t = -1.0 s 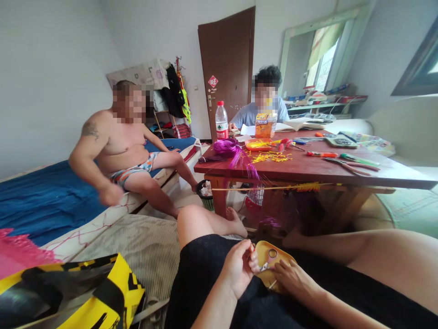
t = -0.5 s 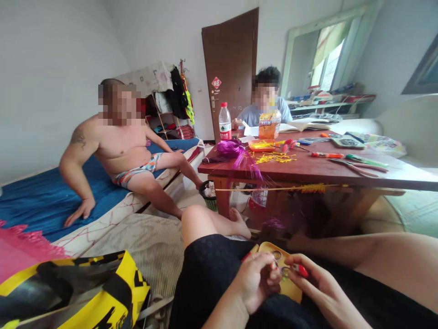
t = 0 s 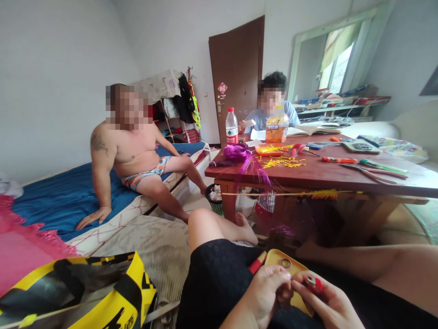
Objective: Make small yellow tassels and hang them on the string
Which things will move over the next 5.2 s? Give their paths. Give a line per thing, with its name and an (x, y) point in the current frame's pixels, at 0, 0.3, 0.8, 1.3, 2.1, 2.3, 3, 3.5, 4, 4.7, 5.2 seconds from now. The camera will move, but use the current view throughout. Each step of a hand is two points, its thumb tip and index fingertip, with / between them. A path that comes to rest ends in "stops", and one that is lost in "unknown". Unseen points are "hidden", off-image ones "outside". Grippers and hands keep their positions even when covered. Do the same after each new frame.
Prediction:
red lighter: (313, 283) (318, 287) (309, 278) (307, 280) (304, 283) (304, 283) (306, 283) (305, 285) (314, 283) (310, 285) (306, 287)
small yellow tassel: hidden hidden (293, 277) (295, 277) (294, 274) (294, 274) (296, 275) (296, 274) (290, 273) (288, 273) (281, 267)
left hand: (292, 273)/(287, 285) (293, 271)/(292, 285) (288, 265)/(284, 278) (295, 270)/(290, 282) (296, 271)/(291, 281) (296, 271)/(292, 282) (296, 271)/(291, 283) (295, 267)/(289, 283) (279, 260)/(278, 269) (287, 267)/(290, 287) (279, 258)/(279, 276)
right hand: (291, 285)/(292, 286) (292, 286)/(295, 291) (307, 270)/(293, 291) unknown

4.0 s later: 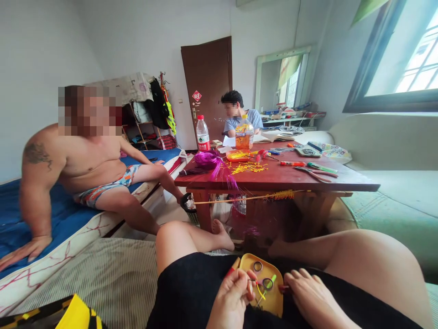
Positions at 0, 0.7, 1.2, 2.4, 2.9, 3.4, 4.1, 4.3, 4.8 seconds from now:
red lighter: (283, 289) (277, 295) (271, 301) (274, 279) (278, 286) (272, 282) (268, 296) stops
small yellow tassel: (257, 288) (256, 288) (248, 283) (255, 286) (256, 286) (253, 286) (259, 289) stops
left hand: (246, 276)/(247, 286) (252, 283)/(258, 304) (245, 274)/(247, 294) (255, 280)/(254, 293) (257, 282)/(258, 297) (251, 278)/(248, 291) (259, 285)/(258, 299) stops
right hand: (294, 290)/(284, 291) (264, 285)/(259, 290) (278, 273)/(275, 283) (262, 295)/(259, 287) (258, 294)/(259, 294) (267, 287)/(259, 287) (268, 279)/(270, 314) stops

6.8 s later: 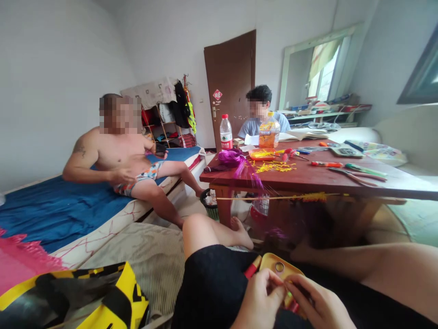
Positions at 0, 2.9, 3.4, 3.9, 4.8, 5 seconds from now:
small yellow tassel: (285, 289) (232, 221) (217, 199) hidden hidden hidden
left hand: (291, 286)/(284, 289) (235, 223)/(236, 228) (215, 196)/(218, 197) unknown

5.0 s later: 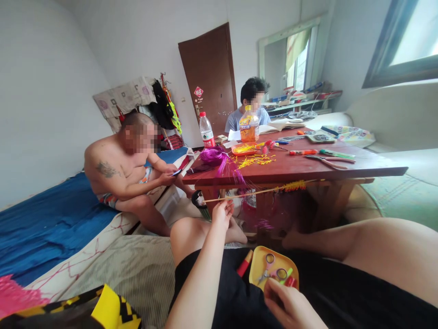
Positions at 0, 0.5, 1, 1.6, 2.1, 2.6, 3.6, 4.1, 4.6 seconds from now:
single purple thread: hidden hidden hidden hidden hidden hidden (315, 190) (297, 190) hidden
right hand: (269, 298)/(269, 307) (268, 302)/(268, 310) (268, 305)/(266, 313) (264, 285)/(265, 294) (231, 199)/(231, 204) (235, 202)/(234, 203) unknown

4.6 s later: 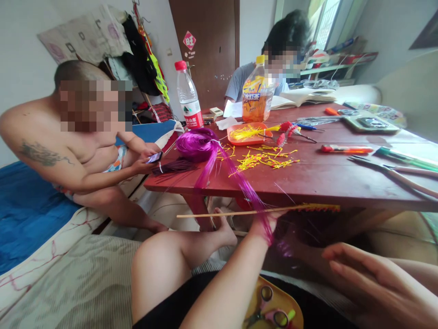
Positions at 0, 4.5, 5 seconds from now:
left hand: (288, 206)/(283, 202) outside (238, 323)/(240, 314)
right hand: (334, 261)/(325, 267) (258, 321)/outside outside

